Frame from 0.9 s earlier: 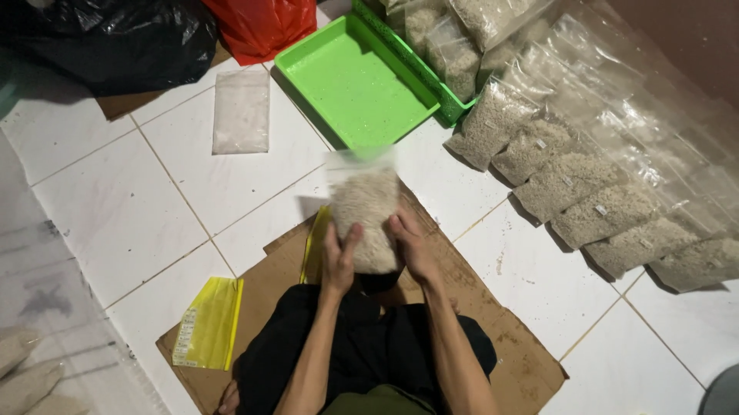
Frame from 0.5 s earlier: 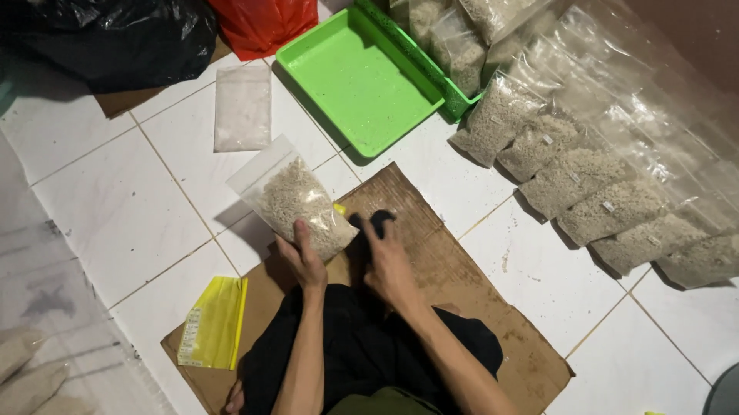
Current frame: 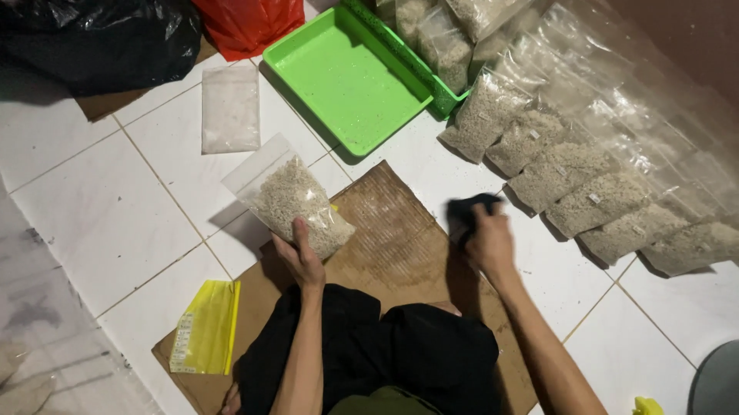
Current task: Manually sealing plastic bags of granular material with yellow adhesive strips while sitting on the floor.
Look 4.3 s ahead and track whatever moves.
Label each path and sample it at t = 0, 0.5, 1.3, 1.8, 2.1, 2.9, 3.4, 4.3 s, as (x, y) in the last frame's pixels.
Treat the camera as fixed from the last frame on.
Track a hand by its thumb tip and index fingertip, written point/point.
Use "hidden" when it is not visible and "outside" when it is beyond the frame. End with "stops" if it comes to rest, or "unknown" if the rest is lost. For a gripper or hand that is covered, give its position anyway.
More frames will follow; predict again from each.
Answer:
clear zip bag of beige granules: (291, 202) (307, 204) (387, 224) (385, 230) (387, 225) stops
black cloth: (469, 219) (403, 259) (485, 285) stops
narrow yellow sticker sheet: (317, 243) (317, 243) (317, 243) (325, 239) (343, 230) (361, 226) (359, 232) (359, 226)
left hand: (305, 221)/(276, 210) (318, 219)/(289, 207) (373, 234)/(364, 224) (318, 233)/(313, 235) (337, 222)/(326, 216) (350, 230)/(334, 210) (354, 232)/(335, 209) (359, 238)/(346, 226)
right hand: (483, 243)/(474, 214) (421, 249)/(414, 251) (383, 227)/(405, 214) (392, 226)/(413, 207) (351, 242)/(349, 225) (370, 228)/(371, 221) (369, 240)/(377, 227) (362, 242)/(385, 188)

